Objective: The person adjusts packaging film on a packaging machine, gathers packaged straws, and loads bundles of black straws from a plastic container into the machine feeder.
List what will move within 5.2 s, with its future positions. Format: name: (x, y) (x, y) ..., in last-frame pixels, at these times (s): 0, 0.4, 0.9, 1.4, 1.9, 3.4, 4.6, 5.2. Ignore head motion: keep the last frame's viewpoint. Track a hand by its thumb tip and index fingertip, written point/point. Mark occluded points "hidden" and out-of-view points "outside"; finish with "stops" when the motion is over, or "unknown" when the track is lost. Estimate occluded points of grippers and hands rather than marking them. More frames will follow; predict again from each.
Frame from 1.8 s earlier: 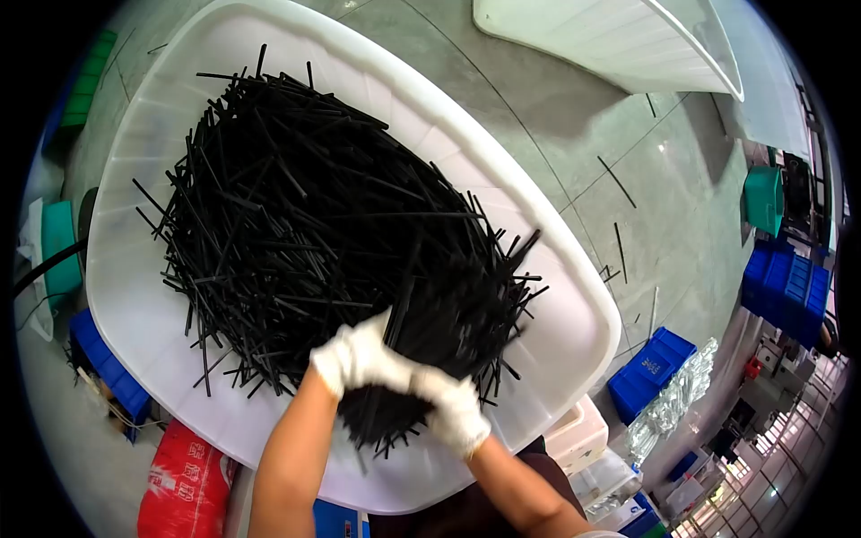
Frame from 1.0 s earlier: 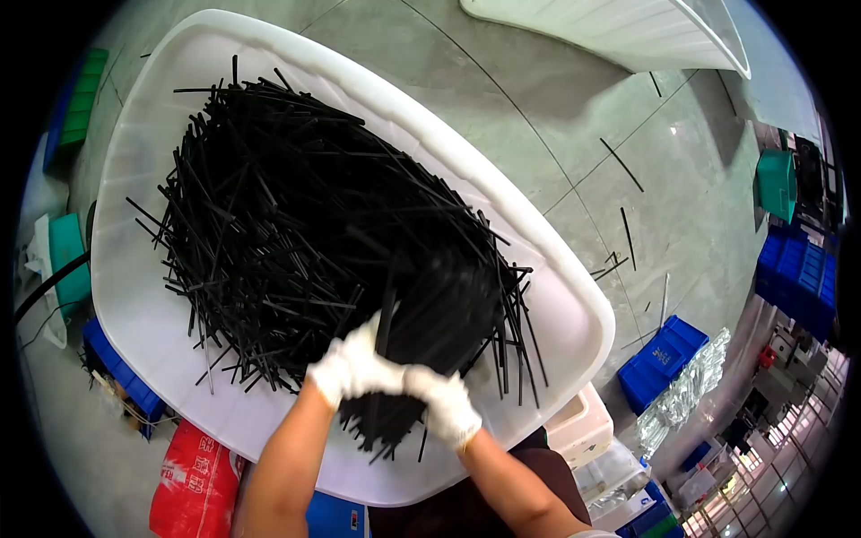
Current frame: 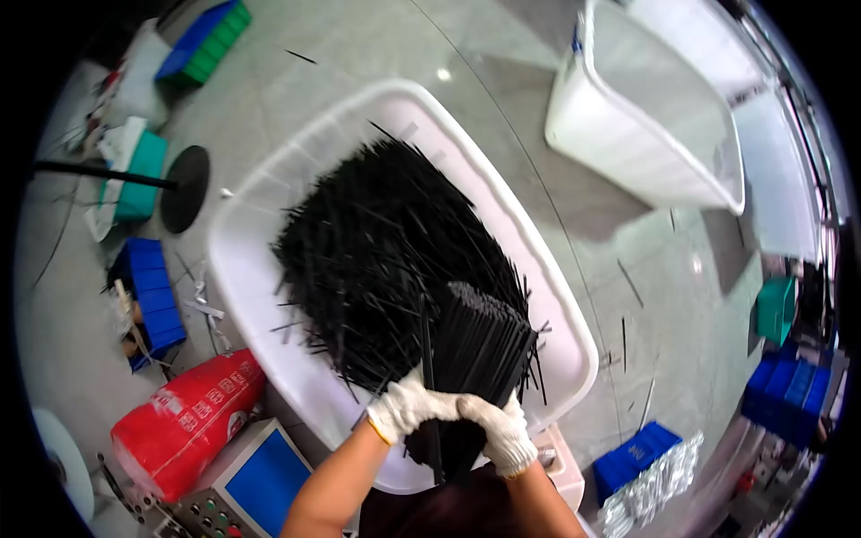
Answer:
bundle of black straws: (468, 377) outside hidden hidden hidden hidden hidden hidden
left hand: (473, 409)/(475, 362) outside unknown
right hand: (463, 404)/(481, 367) outside unknown

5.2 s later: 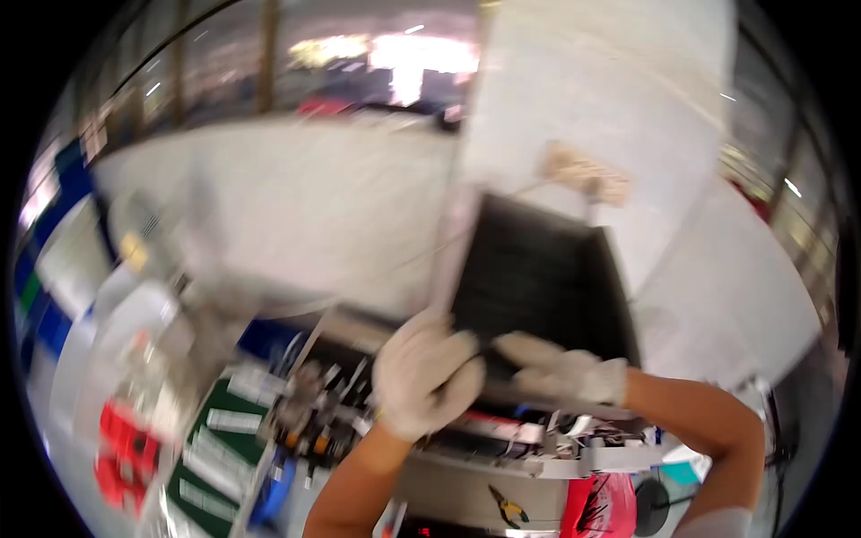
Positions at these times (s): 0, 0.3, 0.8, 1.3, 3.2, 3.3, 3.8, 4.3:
large bundle of wrapped straws: hidden hidden hidden hidden hidden hidden (185, 524) (202, 537)
left hand: (459, 358)/(463, 361) (450, 431)/(429, 401) outside outside unknown
right hand: (520, 387)/(507, 349) (562, 395)/(544, 336) outside outside unknown

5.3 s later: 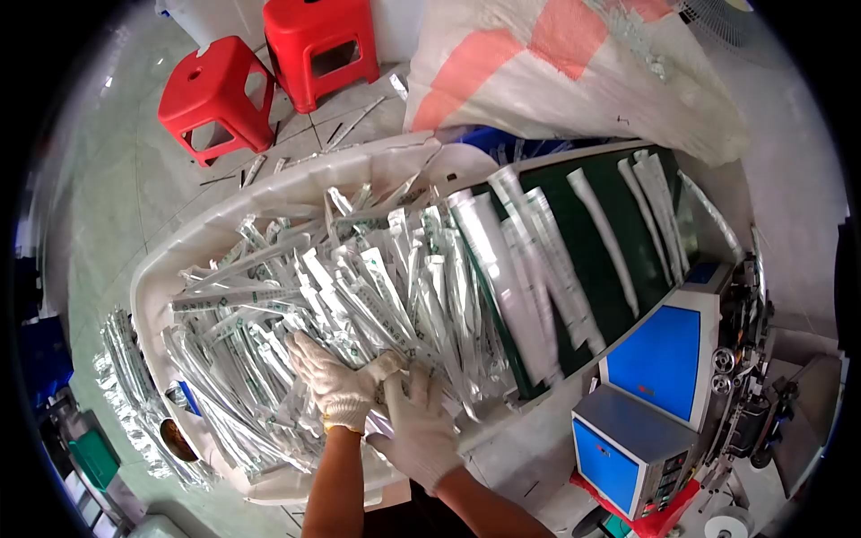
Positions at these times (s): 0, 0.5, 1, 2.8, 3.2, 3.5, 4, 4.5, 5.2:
large bundle of wrapped straws: (397, 330) (388, 330) (396, 332) (268, 405) (192, 397) (196, 390) (172, 401) (193, 396) (184, 409)
small bunch of wrapped straws: hidden hidden hidden (155, 292) (139, 320) (139, 320) (129, 318) hidden (163, 357)
left hand: (383, 359)/(295, 336) (375, 356)/(292, 337) (377, 380)/(315, 358) (236, 411)/(235, 429) (228, 428)/(185, 387) (190, 423)/(184, 406) (130, 312)/(147, 309) unknown
right hand: (385, 415)/(403, 368) (428, 341)/(463, 296) (493, 280)/(498, 277) (328, 373)/(327, 346) (195, 441)/(179, 404) (223, 435)/(219, 386) (193, 435)/(183, 394) (220, 433)/(216, 391) (215, 463)/(218, 424)

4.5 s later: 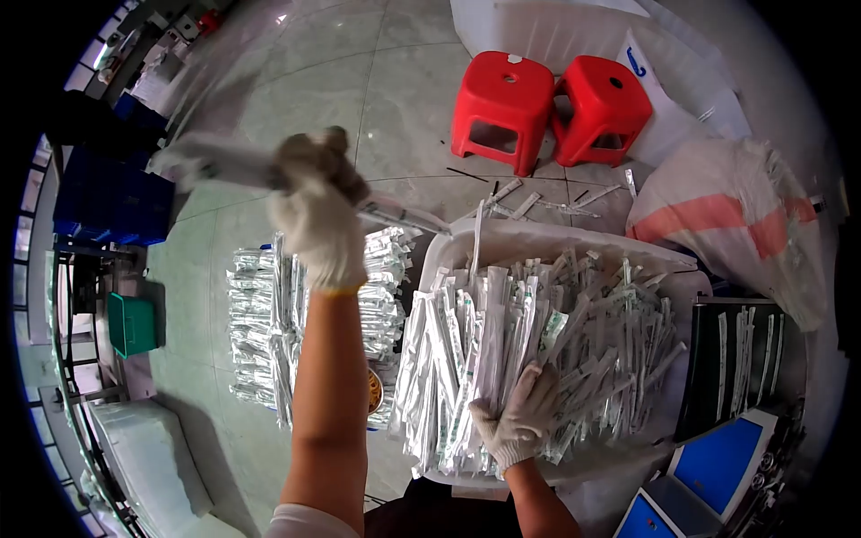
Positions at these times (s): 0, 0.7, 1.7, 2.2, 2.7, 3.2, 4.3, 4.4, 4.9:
large bundle of wrapped straws: (478, 363) (508, 374) (507, 368) (472, 339) hidden hidden hidden hidden hidden
small bunch of wrapped straws: (296, 182) (492, 318) hidden hidden hidden hidden hidden hidden hidden
left hand: (298, 134)/(325, 164) (504, 352)/(494, 320) (509, 367)/(445, 338) (486, 363)/(426, 333) (687, 456)/(702, 400) (698, 527)/(717, 498) outside outside outside
right hand: (482, 405)/(535, 369) (519, 430)/(554, 395) (529, 367)/(565, 349) (607, 500)/(624, 471) outside outside outside outside outside

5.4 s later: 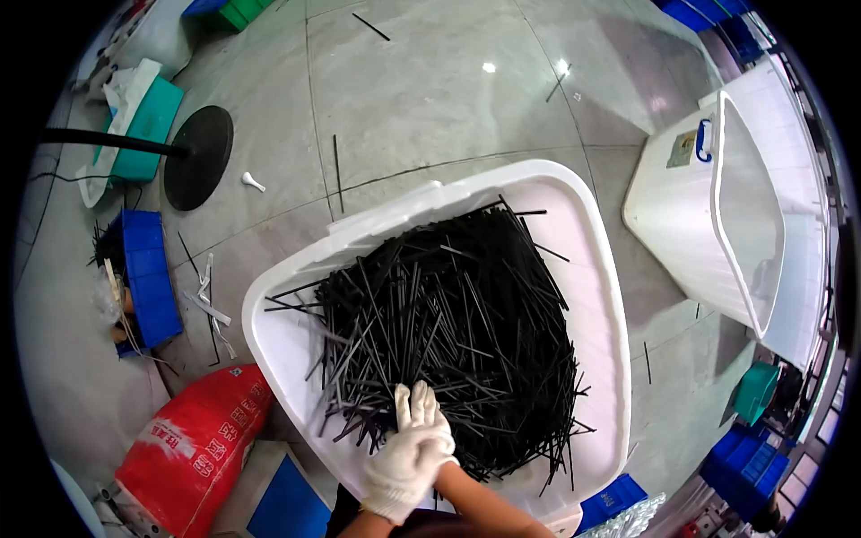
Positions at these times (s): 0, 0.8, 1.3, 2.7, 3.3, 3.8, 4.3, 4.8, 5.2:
bundle of black straws: hidden hidden (522, 420) (503, 424) (495, 437) (497, 428) (514, 444) (505, 488) (501, 422)
left hand: (442, 448)/(448, 433) (461, 449)/(439, 440) (485, 445)/(452, 433) (497, 447)/(482, 421) (508, 469)/(487, 438) (496, 437)/(493, 424) (519, 455)/(512, 437) (505, 537)/(497, 514) (510, 455)/(507, 427)
right hand: (399, 422)/(404, 387) (548, 409)/(571, 388) (545, 410)/(563, 381) (513, 431)/(516, 407) (498, 457)/(506, 434) (498, 437)/(507, 414) (514, 455)/(518, 435) outside/(505, 510) (486, 456)/(509, 435)

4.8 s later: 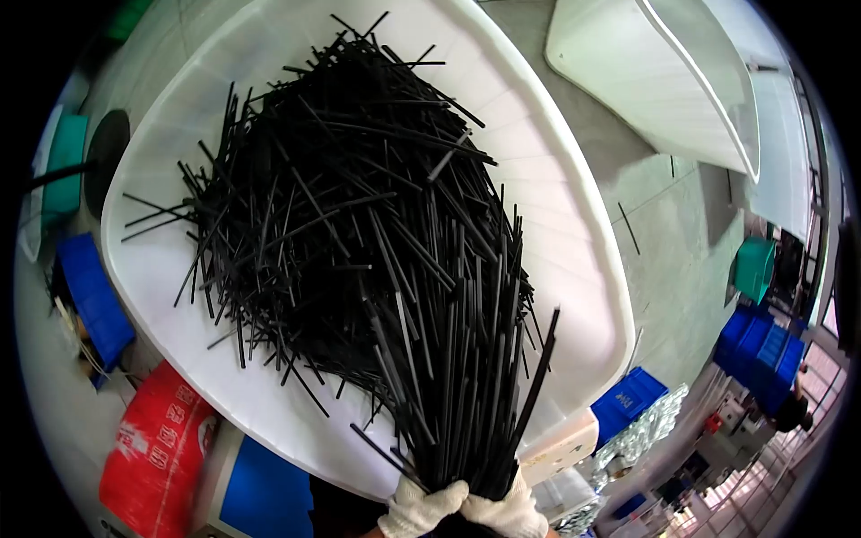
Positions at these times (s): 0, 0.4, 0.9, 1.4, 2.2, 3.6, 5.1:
bundle of black straws: (457, 403) (436, 309) (462, 355) (480, 336) (418, 432) (427, 525) hidden
left hand: (470, 484)/(452, 447) (456, 352)/(445, 314) (464, 407)/(446, 361) (498, 353)/(474, 333) (436, 447)/(427, 420) (426, 530)/(432, 517) unknown
right hand: (451, 489)/(471, 439) (429, 362)/(462, 330) (442, 417)/(466, 371) (461, 362)/(463, 350) (386, 450)/(409, 423) outside/(417, 516) unknown

